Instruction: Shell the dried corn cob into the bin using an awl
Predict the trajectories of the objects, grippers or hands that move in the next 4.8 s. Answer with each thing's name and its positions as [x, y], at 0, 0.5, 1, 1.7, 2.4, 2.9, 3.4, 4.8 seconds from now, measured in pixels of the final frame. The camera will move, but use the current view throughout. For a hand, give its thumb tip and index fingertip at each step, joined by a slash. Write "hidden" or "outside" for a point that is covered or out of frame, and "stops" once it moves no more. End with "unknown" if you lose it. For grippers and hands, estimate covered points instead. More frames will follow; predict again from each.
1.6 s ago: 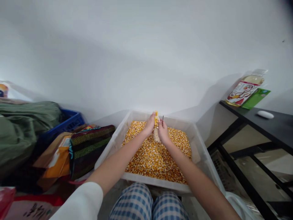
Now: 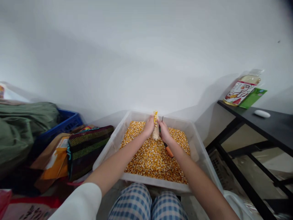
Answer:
dried corn cob: [156, 126] [156, 126] [157, 127] [159, 126] [162, 125] [162, 125] [164, 123] [148, 110]
small green-handled awl: [162, 123] [161, 124] [162, 122] [166, 121] [168, 120] [169, 120] [173, 119] [156, 126]
left hand: [153, 114]/[157, 117] [155, 115]/[157, 113] [157, 117]/[158, 114] [159, 118]/[163, 121] [164, 120]/[164, 120] [163, 120]/[164, 126] [166, 124]/[165, 121] [148, 109]/[152, 111]
right hand: [156, 121]/[155, 122] [157, 122]/[156, 121] [161, 119]/[155, 120] [163, 119]/[160, 121] [166, 118]/[162, 119] [167, 118]/[163, 120] [168, 115]/[168, 119] [154, 126]/[153, 128]

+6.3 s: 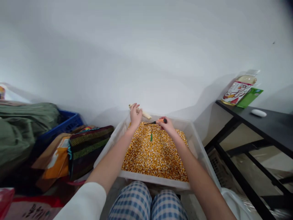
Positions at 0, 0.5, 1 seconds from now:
dried corn cob: [141, 112] [147, 126] [146, 131]
left hand: [141, 110]/[141, 106] [151, 119]/[147, 112] [147, 118]/[146, 120]
right hand: [158, 122]/[160, 120] [162, 117]/[164, 119] unknown

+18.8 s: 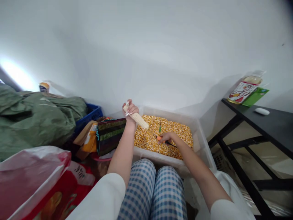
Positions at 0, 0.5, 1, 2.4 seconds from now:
dried corn cob: [136, 117] [40, 134] hidden hidden
white plastic bag: [230, 194] [230, 194] [230, 194] outside
left hand: [126, 103]/[128, 104] [26, 116]/[38, 118] unknown
right hand: [159, 145]/[161, 142] [169, 140]/[170, 138] [215, 145]/[211, 139] unknown

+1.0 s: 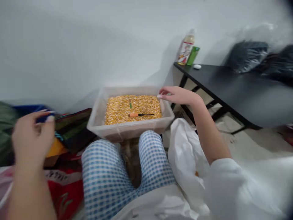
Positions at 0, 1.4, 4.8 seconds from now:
white plastic bag: [189, 159] [228, 187] [207, 180]
right hand: [161, 98]/[161, 97] outside unknown

